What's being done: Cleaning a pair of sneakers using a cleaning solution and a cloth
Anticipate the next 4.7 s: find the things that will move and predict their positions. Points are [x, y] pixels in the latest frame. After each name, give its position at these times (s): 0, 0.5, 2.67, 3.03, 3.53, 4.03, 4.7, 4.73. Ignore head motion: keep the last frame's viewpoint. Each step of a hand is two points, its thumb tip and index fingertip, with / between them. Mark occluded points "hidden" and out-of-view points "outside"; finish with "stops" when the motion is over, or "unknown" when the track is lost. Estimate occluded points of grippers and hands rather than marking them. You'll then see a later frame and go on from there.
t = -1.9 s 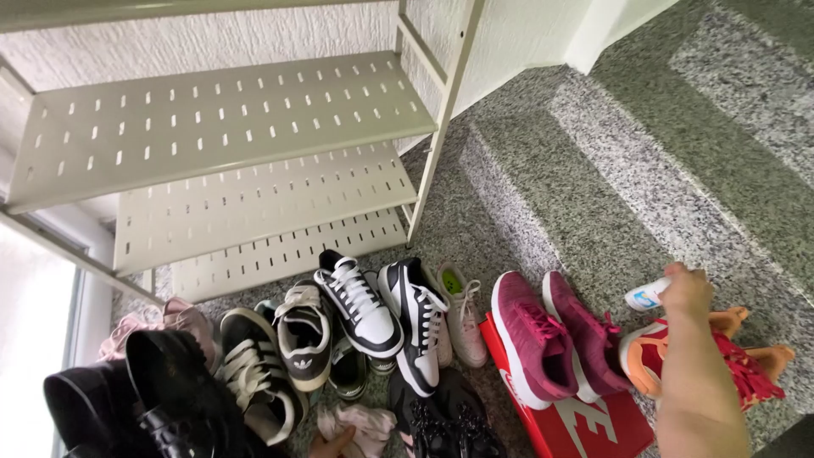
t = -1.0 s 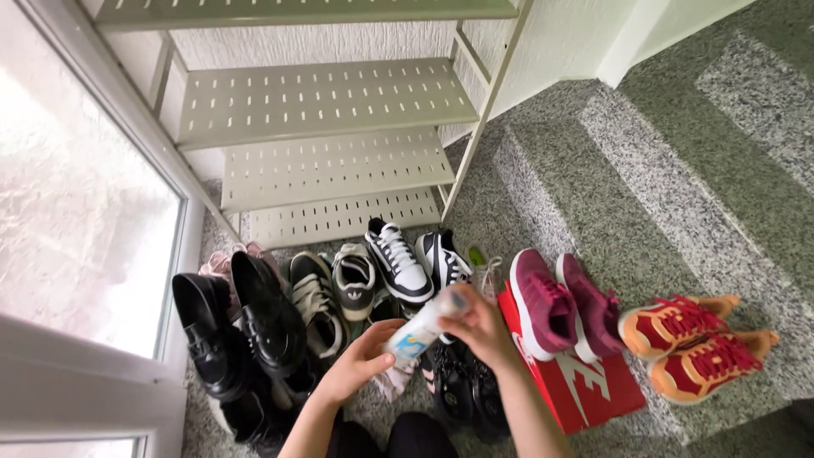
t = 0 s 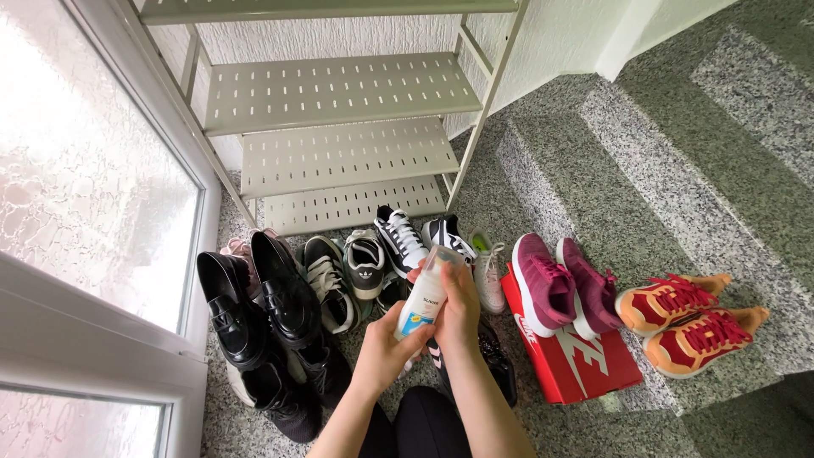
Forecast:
white shoe cleaner bottle with blue label: [422, 303] [413, 292] [370, 310] [416, 301] [447, 296] [449, 282] [418, 302] [415, 304]
clear plastic bottle cap: [444, 261] [430, 245] hidden hidden hidden hidden hidden hidden
black Adidas sneaker with white stripes: [364, 263] [364, 263] [364, 263] [364, 263] [362, 266] [356, 272] [324, 264] [323, 263]
left hand: [432, 329]/[423, 325] [423, 315]/[414, 303] [383, 329]/[373, 311] [426, 325]/[409, 313] [382, 298]/[360, 270] [366, 287]/[341, 288] [329, 291]/[288, 294] [330, 291]/[289, 293]
right hand: [447, 265]/[432, 256] [433, 248]/[418, 247] unknown

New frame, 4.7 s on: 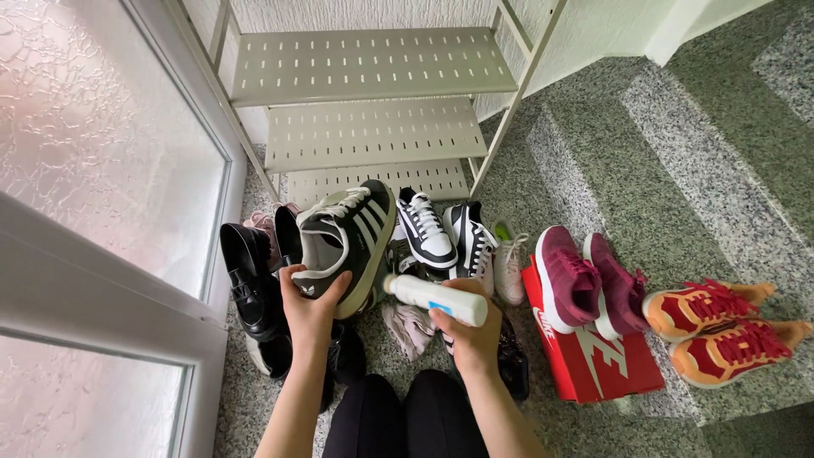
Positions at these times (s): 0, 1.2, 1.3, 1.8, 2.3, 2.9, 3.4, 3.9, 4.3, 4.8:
white shoe cleaner bottle with blue label: [438, 299] [448, 289] [441, 300] [426, 324] [469, 231] [486, 206] [449, 266] [466, 252] [501, 190] [495, 203]
black Adidas sneaker with white stripes: [346, 244] [369, 249] [369, 250] [369, 249] [361, 241] [366, 244] [363, 237] [362, 242] [365, 254] [360, 251]
left hand: [351, 276]/[310, 273] [359, 283]/[323, 279] [359, 284]/[322, 279] [354, 286]/[321, 281] [342, 287]/[307, 277] [337, 296]/[302, 280] [339, 284]/[300, 277] [336, 293]/[295, 283] [326, 320]/[291, 294] [323, 316]/[285, 289]
right hand: [431, 311]/[448, 288] [437, 297]/[458, 273] [429, 310]/[449, 286] [415, 340]/[433, 304] [464, 241]/[478, 222] [482, 213]/[497, 199] [436, 274]/[456, 251] [456, 261]/[478, 238] [499, 195]/[507, 183] [496, 209]/[503, 198]

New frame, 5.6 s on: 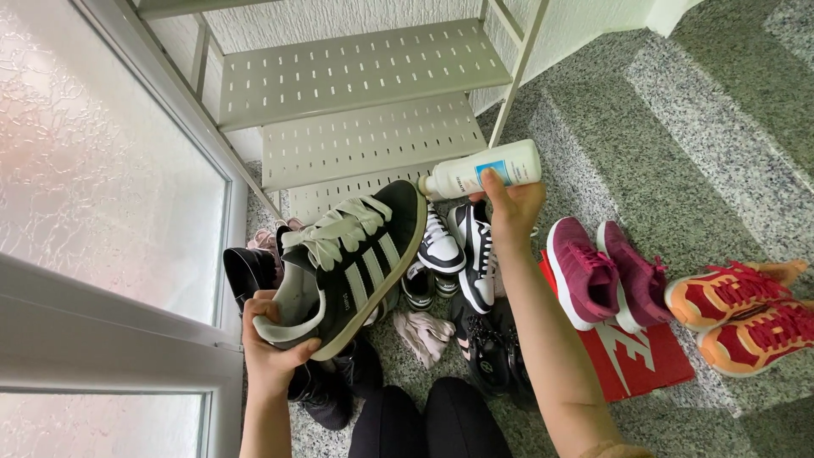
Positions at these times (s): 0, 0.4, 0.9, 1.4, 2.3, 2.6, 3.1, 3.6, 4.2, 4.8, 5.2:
white shoe cleaner bottle with blue label: [483, 170] [462, 207] [420, 269] [401, 302] [448, 181] [433, 221] [432, 240] [424, 268] [429, 229] [433, 208] [432, 210]
black Adidas sneaker with white stripes: [347, 267] [346, 249] [339, 237] [329, 237] [342, 249] [343, 250] [346, 258] [341, 252] [347, 241] [355, 241] [359, 258]
left hand: [317, 340]/[277, 318] [325, 313]/[287, 303] [334, 283]/[301, 291] [328, 275]/[299, 289] [332, 300]/[304, 307] [326, 286]/[310, 278] [324, 286]/[318, 297] [341, 265]/[343, 274] [371, 246]/[360, 244] [376, 234]/[354, 252] [357, 229]/[341, 252]
right hand: [487, 172]/[488, 164] [460, 213]/[470, 199] [404, 277]/[420, 255] [389, 313]/[400, 289] [441, 189]/[446, 178] [425, 228]/[436, 212] [422, 249]/[438, 231] [412, 275]/[426, 255] [419, 234]/[437, 219] [424, 215]/[440, 203] [425, 217]/[442, 199]

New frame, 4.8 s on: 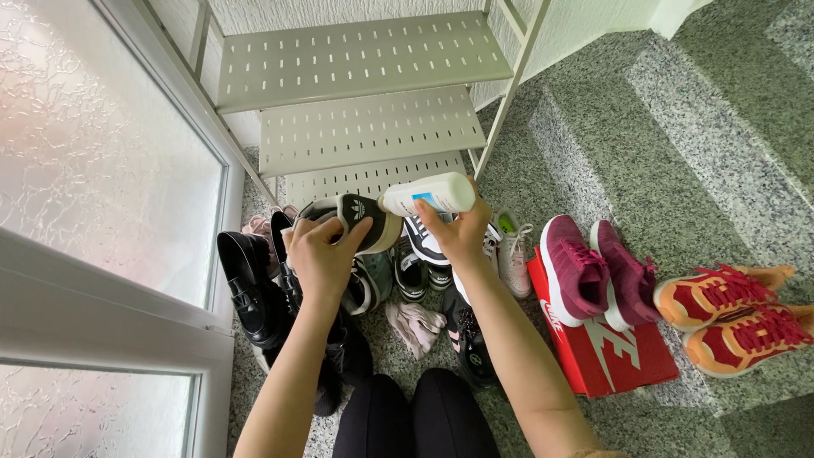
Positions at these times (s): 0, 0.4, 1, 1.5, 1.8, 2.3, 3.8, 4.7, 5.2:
white shoe cleaner bottle with blue label: [427, 196] [427, 197] [411, 236] [412, 228] [410, 196] [412, 199] [394, 86] [443, 204] [450, 203]
black Adidas sneaker with white stripes: [348, 226] [352, 244] [345, 236] [343, 223] [344, 226] [343, 206] [325, 106] [328, 171] [299, 164]
left hand: [370, 220]/[348, 237] [351, 214]/[334, 236] [332, 209]/[322, 211] [323, 195]/[317, 199] [329, 195]/[322, 200] [323, 171]/[315, 176] [290, 84]/[295, 92] [265, 174]/[268, 170] [219, 173]/[227, 178]
right hand: [418, 203]/[435, 192] [419, 205]/[437, 187] [399, 244]/[420, 222] [394, 236]/[418, 211] [394, 208]/[420, 181] [395, 211]/[420, 184] [379, 99]/[394, 63] [424, 202]/[442, 183] [435, 202]/[451, 186]

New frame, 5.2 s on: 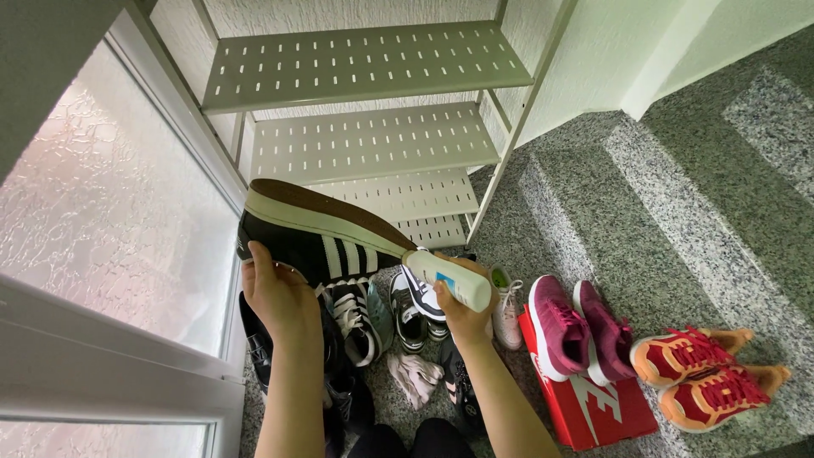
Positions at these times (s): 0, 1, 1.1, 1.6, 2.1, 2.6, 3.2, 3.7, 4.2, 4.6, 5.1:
white shoe cleaner bottle with blue label: [448, 279] [417, 276] [424, 279] [446, 292] [457, 296] [449, 292] [429, 287] [435, 291] [457, 302] [479, 282] [482, 264]
black Adidas sneaker with white stripes: [320, 239] [340, 256] [337, 255] [332, 249] [320, 250] [314, 246] [340, 253] [354, 244] [356, 253] [357, 257] [374, 264]
left hand: [255, 252]/[260, 254] [291, 269]/[295, 268] [285, 268]/[290, 265] [264, 267]/[274, 268] [237, 261]/[253, 258] [241, 266]/[249, 259] [326, 262]/[312, 251] [369, 265]/[330, 235] [380, 287]/[354, 267] [380, 309]/[354, 300] [375, 341]/[381, 343]
right hand: [435, 279]/[448, 264] [402, 278]/[418, 256] [410, 280]/[426, 259] [433, 293]/[451, 275] [445, 297]/[464, 279] [439, 296]/[456, 276] [413, 289]/[431, 266] [421, 295]/[439, 269] [438, 308]/[464, 280] [460, 282]/[498, 262] [487, 263]/[520, 247]

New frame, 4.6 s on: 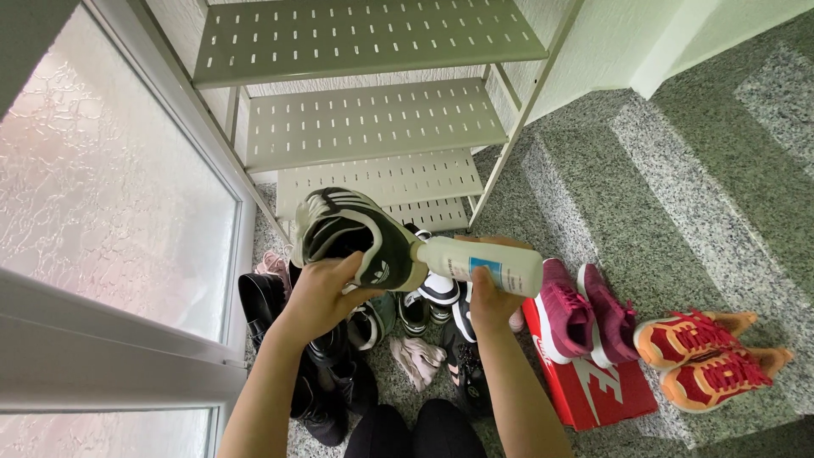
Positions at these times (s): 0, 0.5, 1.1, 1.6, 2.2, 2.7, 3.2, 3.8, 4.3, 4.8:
white shoe cleaner bottle with blue label: [481, 265] [483, 248] [481, 207] [482, 226] [489, 162] [467, 140] [357, 171] [378, 143] [335, 171] [435, 126]
black Adidas sneaker with white stripes: [356, 239] [375, 246] [375, 253] [370, 248] [389, 256] [402, 275] [403, 282] [401, 278] [399, 280] [404, 270]
left hand: [381, 292]/[354, 284] [377, 325]/[382, 326] [352, 336]/[379, 347] [353, 340]/[377, 345] [368, 361]/[381, 359] [370, 370]/[384, 366] [368, 366]/[387, 362] [371, 364]/[385, 361] stops
right hand: [462, 265]/[500, 245] [487, 247]/[521, 231] [486, 203]/[509, 195] [490, 223]/[511, 216] [494, 154]/[510, 151] [460, 129]/[464, 138] [346, 190]/[354, 152] [361, 163]/[375, 128] [327, 199]/[335, 158] [417, 128]/[423, 123]

